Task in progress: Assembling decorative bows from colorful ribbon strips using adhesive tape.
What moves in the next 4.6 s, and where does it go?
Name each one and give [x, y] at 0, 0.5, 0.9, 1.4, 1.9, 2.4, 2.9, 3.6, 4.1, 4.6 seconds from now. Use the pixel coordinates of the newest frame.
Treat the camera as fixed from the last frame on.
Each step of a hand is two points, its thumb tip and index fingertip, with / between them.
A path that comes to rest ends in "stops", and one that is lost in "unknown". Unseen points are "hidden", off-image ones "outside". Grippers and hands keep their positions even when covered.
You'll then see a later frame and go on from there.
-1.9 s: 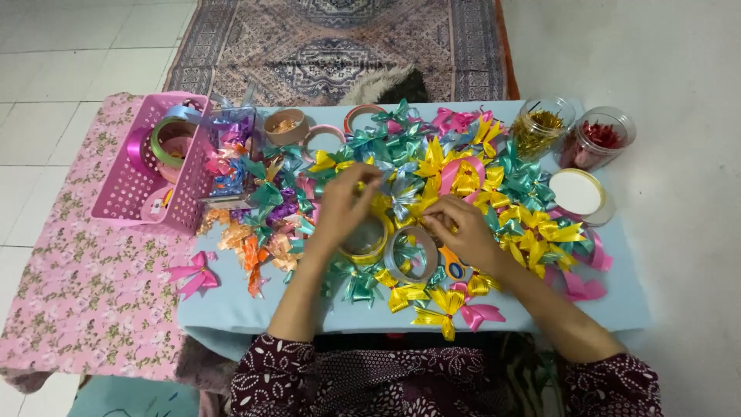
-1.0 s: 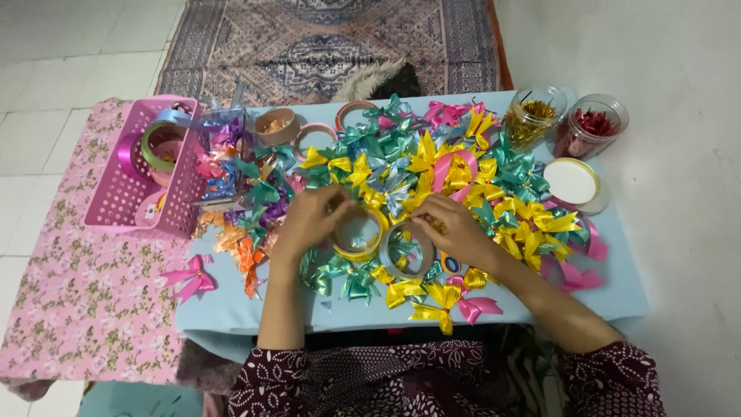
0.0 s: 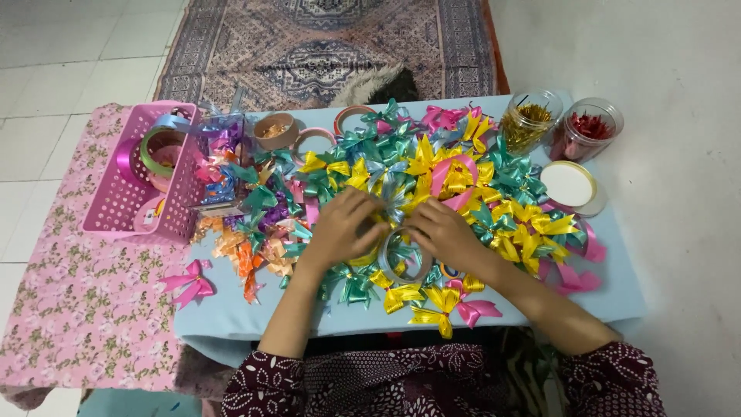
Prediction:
light blue ribbon roll: [405, 255] [408, 226] [390, 203] [399, 210] [402, 229] [398, 212] [398, 224] [388, 232] [390, 231] [378, 218]
left hand: [389, 224]/[383, 208] [415, 261]/[411, 217] [389, 235]/[371, 209] [377, 227]/[385, 210] [385, 226]/[407, 210] [382, 225]/[365, 200] [394, 242]/[393, 211] [388, 235]/[395, 208] [381, 217]/[385, 196] [345, 197]/[367, 182]
right hand: [407, 227]/[406, 222] [433, 201]/[427, 196] [415, 223]/[419, 185] [410, 232]/[419, 181] [421, 232]/[418, 205] [430, 219]/[429, 199] [425, 224]/[413, 215] [413, 244]/[416, 224] [415, 232]/[417, 220] [417, 256]/[417, 222]

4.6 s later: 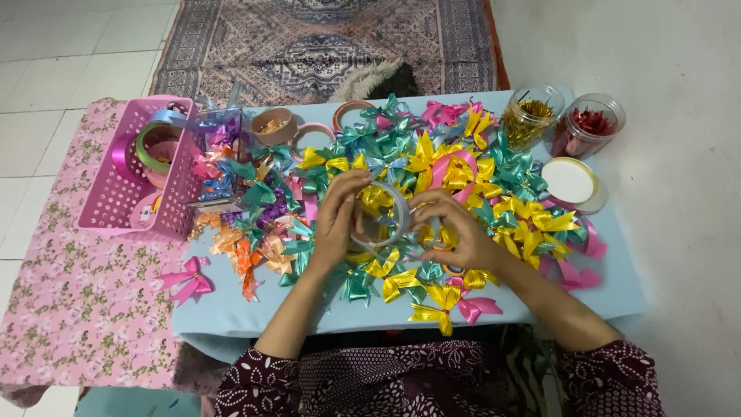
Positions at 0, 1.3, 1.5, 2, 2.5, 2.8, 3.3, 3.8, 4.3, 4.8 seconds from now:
light blue ribbon roll: [379, 215] [341, 223] [294, 226] [308, 218] [304, 225] stops
pink ribbon strip: [442, 163] [442, 163] [442, 163] [442, 163] [442, 163] [442, 163] [440, 176] [433, 190] [418, 245] [406, 252]
left hand: [345, 194]/[368, 179] [346, 251]/[332, 252] [334, 238]/[318, 240] [336, 234]/[310, 219] [403, 238]/[397, 201] [419, 193]/[422, 184] [389, 164]/[390, 156] [386, 174]/[383, 168] [392, 178]/[389, 163] [387, 182]/[393, 179]
right hand: [417, 255]/[417, 220] [455, 181]/[450, 178] [463, 176]/[458, 169] [482, 165]/[480, 159] [460, 177]/[453, 171] [436, 183]/[437, 173] [454, 214]/[439, 206] [458, 184]/[449, 181] [429, 214]/[426, 206] [401, 185]/[402, 179]

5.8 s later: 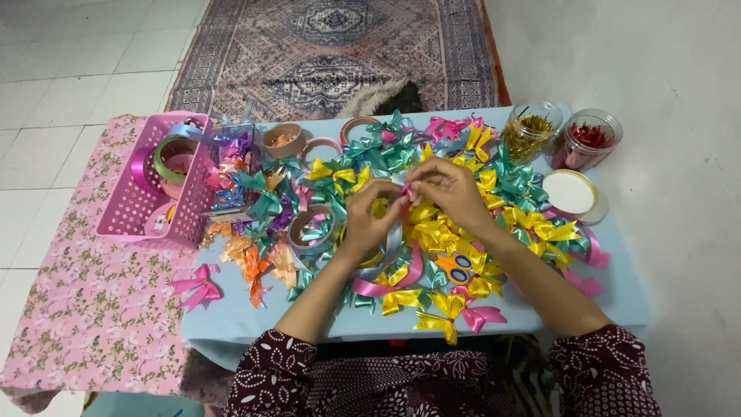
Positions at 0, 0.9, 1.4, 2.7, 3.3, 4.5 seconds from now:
pink ribbon strip: [413, 261] [398, 247] [420, 186] [462, 159] [465, 160] [424, 175]
left hand: [410, 197]/[403, 191] [412, 206]/[420, 207] [401, 207]/[410, 203] [384, 216]/[394, 211] [383, 218]/[394, 215] [380, 210]/[390, 205]
right hand: [413, 184]/[410, 179] [431, 170]/[432, 159] [479, 127]/[488, 118] [543, 103]/[553, 94] [547, 105]/[555, 98] [455, 267]/[439, 255]

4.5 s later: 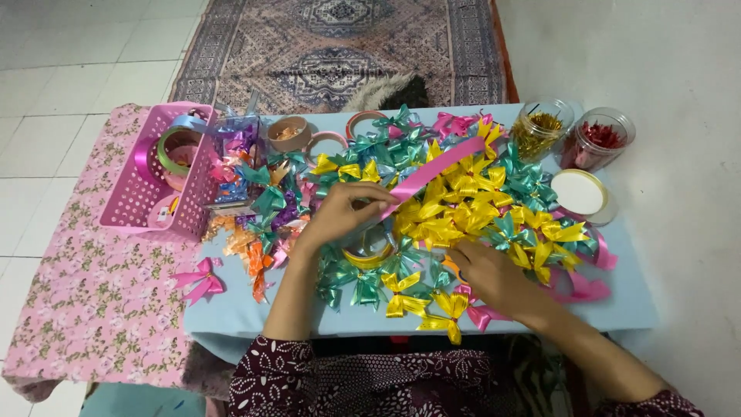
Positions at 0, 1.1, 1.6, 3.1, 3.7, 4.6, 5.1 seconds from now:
pink ribbon strip: [431, 173] [429, 173] [429, 172] [426, 220] [500, 194] stops
light blue ribbon strip: hidden hidden hidden [465, 192] [409, 189] [479, 159] [459, 202]
orange-handled scissors: [454, 265] [414, 244] [413, 243] [450, 264] stops
left hand: [386, 207]/[396, 202] [382, 224]/[406, 199] [383, 224]/[407, 199] [405, 226]/[409, 210] [389, 197]/[401, 190] [400, 199]/[408, 199] [408, 206]/[415, 196]
right hand: [461, 266]/[445, 254] [421, 258]/[414, 237] [421, 253]/[412, 233] [434, 213]/[430, 215] [445, 207]/[436, 197] [495, 163]/[493, 149] [458, 195]/[465, 181]

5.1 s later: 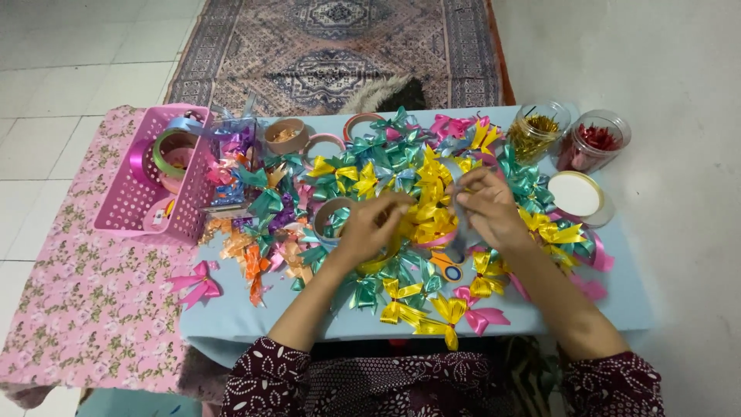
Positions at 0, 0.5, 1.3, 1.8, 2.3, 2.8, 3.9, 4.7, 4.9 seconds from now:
light blue ribbon strip: [457, 203] [456, 209] [422, 207] [407, 220] [421, 241] stops
left hand: [407, 206]/[414, 197] [437, 276]/[457, 254] [404, 209]/[414, 195] [410, 207]/[417, 201] [426, 228]/[433, 196] [427, 222]/[425, 218] [425, 223]/[423, 218] stops
right hand: [456, 196]/[463, 182] [467, 212]/[475, 201] [428, 219]/[427, 213] [416, 218]/[422, 209] [431, 217]/[424, 204] [437, 212]/[439, 193] [438, 212]/[431, 202] stops

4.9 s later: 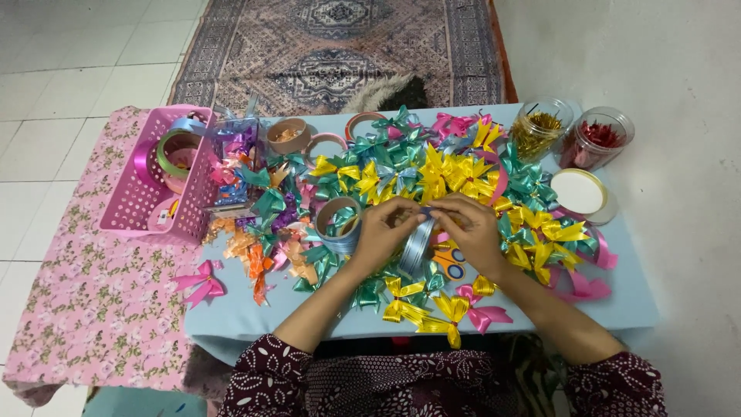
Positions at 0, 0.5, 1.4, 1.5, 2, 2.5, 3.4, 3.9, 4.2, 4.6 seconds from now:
right hand: [437, 210]/[430, 201] [439, 211]/[430, 206] [438, 210]/[430, 201] [438, 210]/[428, 203] [436, 211]/[431, 197] [434, 216]/[431, 210] [431, 227]/[433, 223] [432, 220]/[436, 211] [430, 216]/[430, 201] [429, 214]/[425, 206]

